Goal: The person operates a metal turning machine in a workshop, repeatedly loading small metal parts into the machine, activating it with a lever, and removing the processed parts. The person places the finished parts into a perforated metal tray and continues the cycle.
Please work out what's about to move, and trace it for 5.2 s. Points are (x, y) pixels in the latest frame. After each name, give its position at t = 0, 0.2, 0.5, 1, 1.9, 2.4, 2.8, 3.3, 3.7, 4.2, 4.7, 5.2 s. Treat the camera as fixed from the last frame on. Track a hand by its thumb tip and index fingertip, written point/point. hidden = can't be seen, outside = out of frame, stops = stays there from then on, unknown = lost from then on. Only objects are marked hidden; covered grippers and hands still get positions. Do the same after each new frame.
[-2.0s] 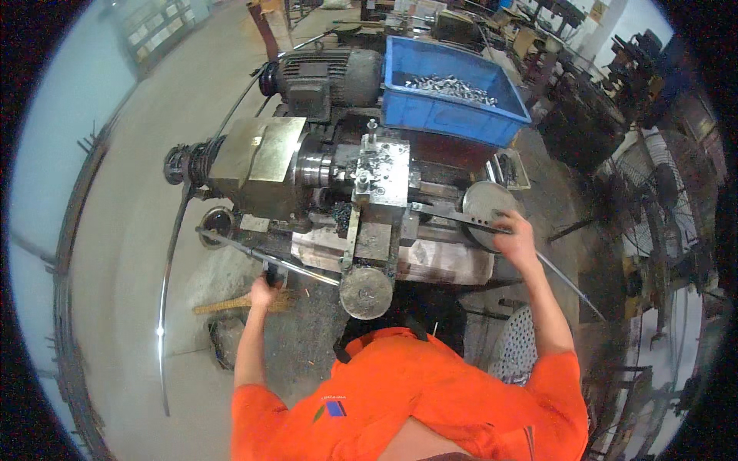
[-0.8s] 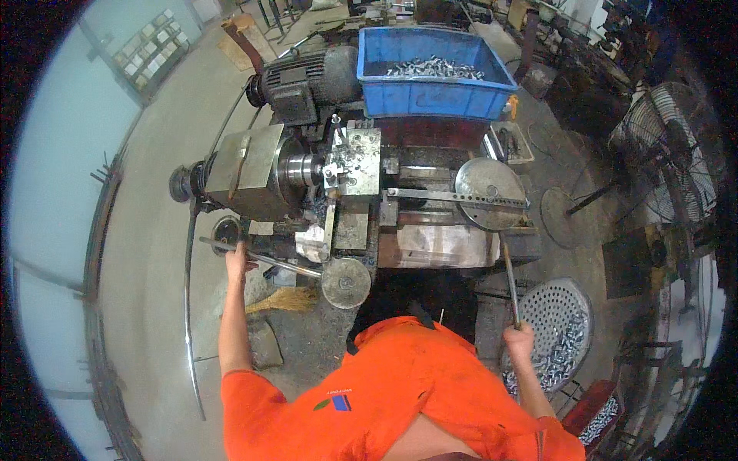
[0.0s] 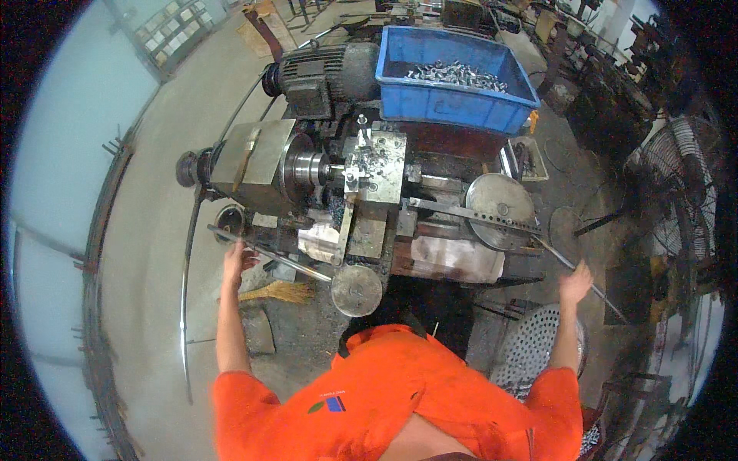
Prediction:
long curved steel clamp lever: (186, 271) (186, 271) (186, 271) (186, 271) (203, 279) (201, 260) (209, 254) stops
small shiny metal fitting: (336, 172) (336, 172) (336, 172) (336, 172) (346, 148) hidden hidden hidden hidden hidden hidden hidden
small shiny metal fitting: hidden hidden hidden hidden hidden hidden hidden hidden hidden hidden (518, 374) (532, 331)
left hand: (240, 239)/(250, 244) (263, 267)/(259, 267) (287, 269)/(279, 276) (279, 286)/(272, 283) (213, 318)/(206, 317) (211, 290)/(213, 291) (200, 283)/(207, 279) (194, 285)/(200, 280) (195, 285)/(202, 283) (193, 289)/(202, 284) (197, 288)/(204, 283) (208, 282)/(211, 285)
right hand: (566, 277)/(584, 260) (530, 301)/(546, 279) (504, 312)/(509, 298) (480, 241)/(479, 224) (352, 160)/(359, 152) (466, 178)/(466, 152) (539, 363)/(544, 354) (503, 398)/(507, 389) (507, 399)/(511, 386) (506, 394)/(515, 382) (512, 381)/(514, 380) (532, 348)/(529, 336)

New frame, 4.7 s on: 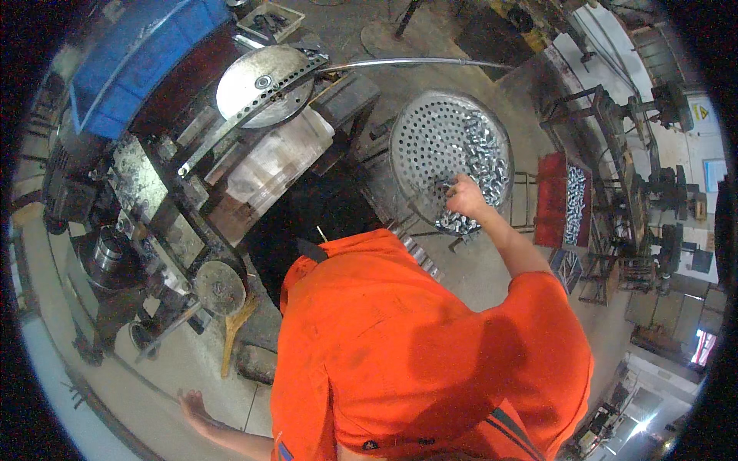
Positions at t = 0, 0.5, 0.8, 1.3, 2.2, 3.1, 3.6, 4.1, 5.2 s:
long curved steel clamp lever: (143, 378) (143, 378) (143, 378) (162, 395) (166, 408) (168, 402) stops
steel feed lever on large disc: (420, 61) (420, 61) (420, 61) (420, 61) (420, 61) (407, 63) (387, 118) (359, 142) (400, 72)
steel tool post block: (138, 176) (138, 176) (138, 176) (138, 176) (138, 176) (138, 176) (135, 190) (127, 193) (107, 212)
small shiny metal fitting: (450, 188) (415, 146) (304, 121) (110, 235) hidden (119, 231) stops
left hand: (182, 401)/(182, 391) (179, 389)/(184, 387) (185, 397)/(188, 392) (217, 404)/(211, 409) (196, 433)/(191, 433) (198, 329)/(192, 330) (151, 334)/(168, 336) (151, 332)/(166, 334) (199, 317)/(195, 325)
right hand: (452, 198)/(452, 196) (432, 160)/(419, 152) (351, 132)/(314, 134) (136, 227)/(129, 220) (130, 223)/(132, 215) (397, 72)/(390, 49) (427, 145)/(433, 138) (403, 180)/(408, 179) (387, 144)/(386, 118)

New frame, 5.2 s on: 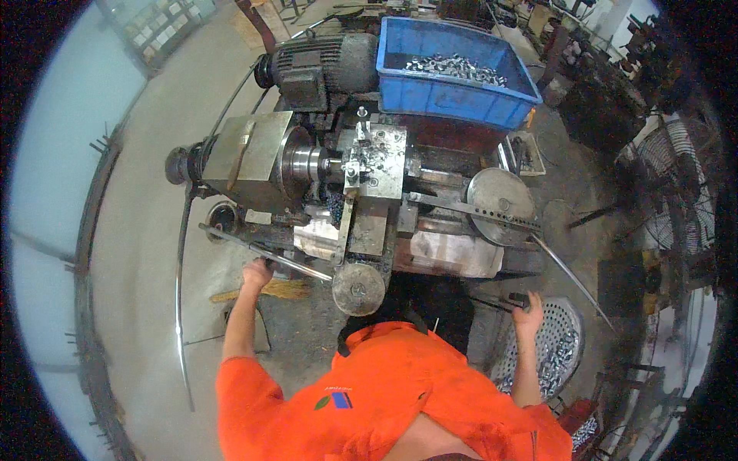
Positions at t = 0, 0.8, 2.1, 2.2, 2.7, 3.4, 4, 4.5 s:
long curved steel clamp lever: (180, 267) (180, 267) (196, 277) (197, 277) (197, 294) stops
small shiny metal fitting: (334, 165) (334, 165) (327, 167) (327, 169) (329, 186) (385, 263) (391, 255) (392, 260)
left hand: (275, 264)/(263, 263) (252, 272)/(247, 266) (218, 310)/(209, 316) (217, 305)/(207, 311) (224, 279)/(210, 264) (375, 261)/(386, 244) (379, 251)/(395, 240) (392, 262)/(399, 243)
right hand: (516, 307)/(530, 291) (442, 192)/(436, 170) (338, 182)/(339, 171) (335, 183)/(337, 173) (352, 217)/(336, 198) (401, 296)/(383, 281) (401, 283)/(387, 272) (402, 288)/(393, 278)

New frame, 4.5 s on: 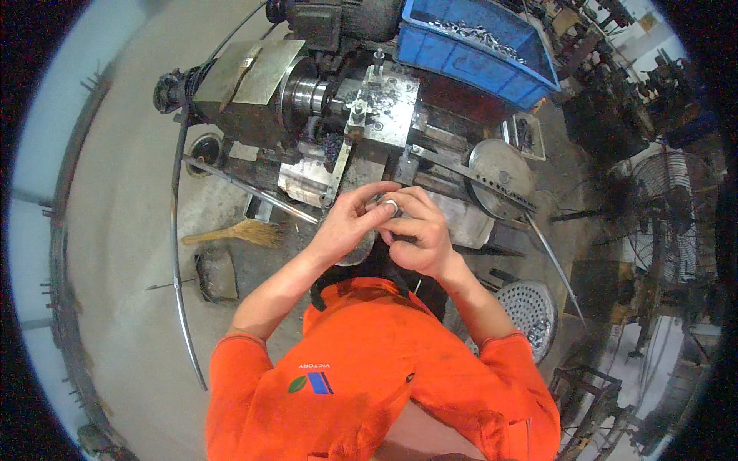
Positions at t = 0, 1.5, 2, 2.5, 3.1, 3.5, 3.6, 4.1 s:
long curved steel clamp lever: (174, 230) (174, 230) (174, 230) (174, 230) (174, 230) (174, 230) (174, 230) (162, 220)
small shiny metal fitting: hidden hidden hidden hidden (474, 354) (511, 298) (532, 279) (353, 107)
left hand: (391, 209)/(400, 191) (174, 220)/(162, 207) (171, 203)/(177, 198) (168, 196)/(172, 195) (171, 199)/(175, 196) (175, 206)/(178, 202) (177, 209)/(180, 204) (189, 258)/(178, 253)
right hand: (397, 239)/(390, 227) (500, 97)/(501, 75) (534, 325)/(534, 319) (473, 367)/(479, 360) (473, 360)/(476, 357) (519, 324)/(515, 311) (535, 305)/(533, 290) (380, 140)/(364, 125)

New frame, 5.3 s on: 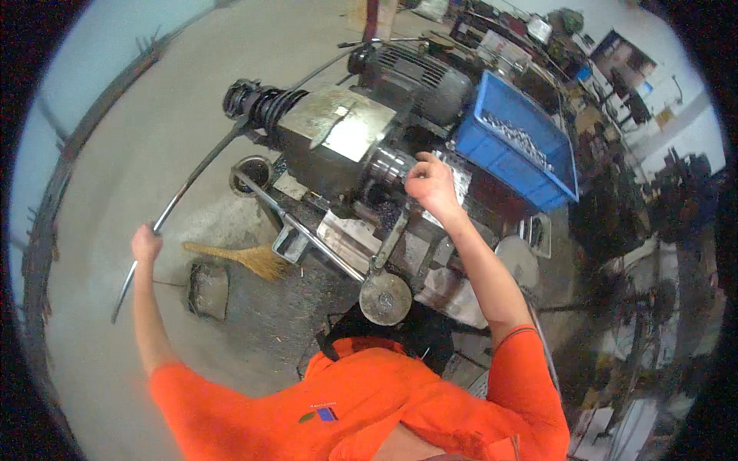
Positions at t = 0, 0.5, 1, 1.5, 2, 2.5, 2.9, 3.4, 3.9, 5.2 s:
long curved steel clamp lever: (175, 202) (199, 206) stops
steel feed lever on large disc: (547, 352) (547, 352) (540, 348) (500, 347) (508, 349) (553, 345) stops
steel tool post block: (450, 184) (450, 184) (429, 188) (437, 188) (435, 189) (442, 189) stops
small shiny metal fitting: (413, 174) (395, 175) (395, 175) (395, 175) (395, 175) (395, 175) (395, 175) (395, 175) hidden hidden
left hand: (158, 233)/(153, 224) (276, 250)/(274, 237) (255, 208)/(253, 211) (271, 195)/(271, 208) (267, 200)/(267, 212) (260, 226)/(258, 225) (290, 243)/(280, 246) (281, 253)/(273, 244) (167, 220)/(163, 218) (198, 220)/(201, 219)
right hand: (413, 184)/(413, 178) (527, 309)/(527, 300) (532, 359)/(540, 357) (479, 380)/(482, 380) (493, 378)/(502, 370) (520, 352)/(543, 338) (487, 359)/(495, 350) (513, 309)/(516, 297) (405, 191)/(404, 180) (535, 335)/(541, 322)

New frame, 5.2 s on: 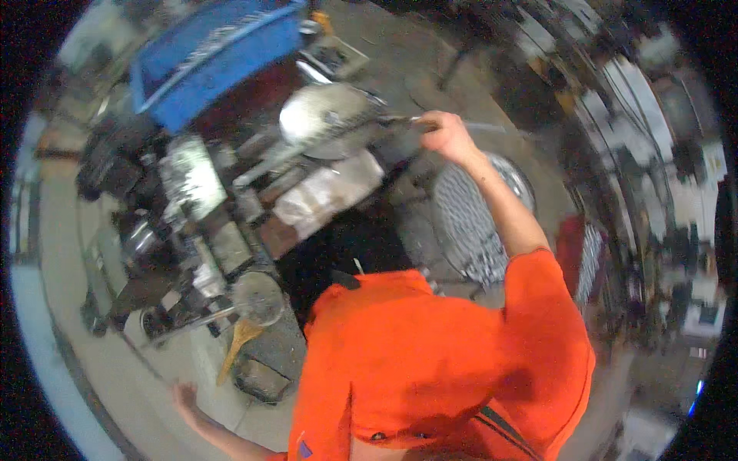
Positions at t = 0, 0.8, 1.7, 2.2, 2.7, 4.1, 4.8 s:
long curved steel clamp lever: (141, 357) (141, 357) (141, 357) (160, 367) (165, 372) (148, 374) (160, 376)
small shiny metal fitting: hidden hidden (478, 216) (318, 158) (168, 201) (169, 207) (169, 207)
left hand: (172, 375)/(174, 370) (165, 369)/(168, 366) (170, 368)/(172, 368) (180, 369)/(177, 371) (213, 394)/(207, 400) (158, 394)/(156, 395) (209, 324)/(203, 320)
right hand: (432, 141)/(424, 123) (492, 232)/(491, 222) (483, 222)/(484, 222) (352, 171)/(331, 163) (187, 206)/(183, 202) (417, 117)/(416, 111) (458, 136)/(458, 121)

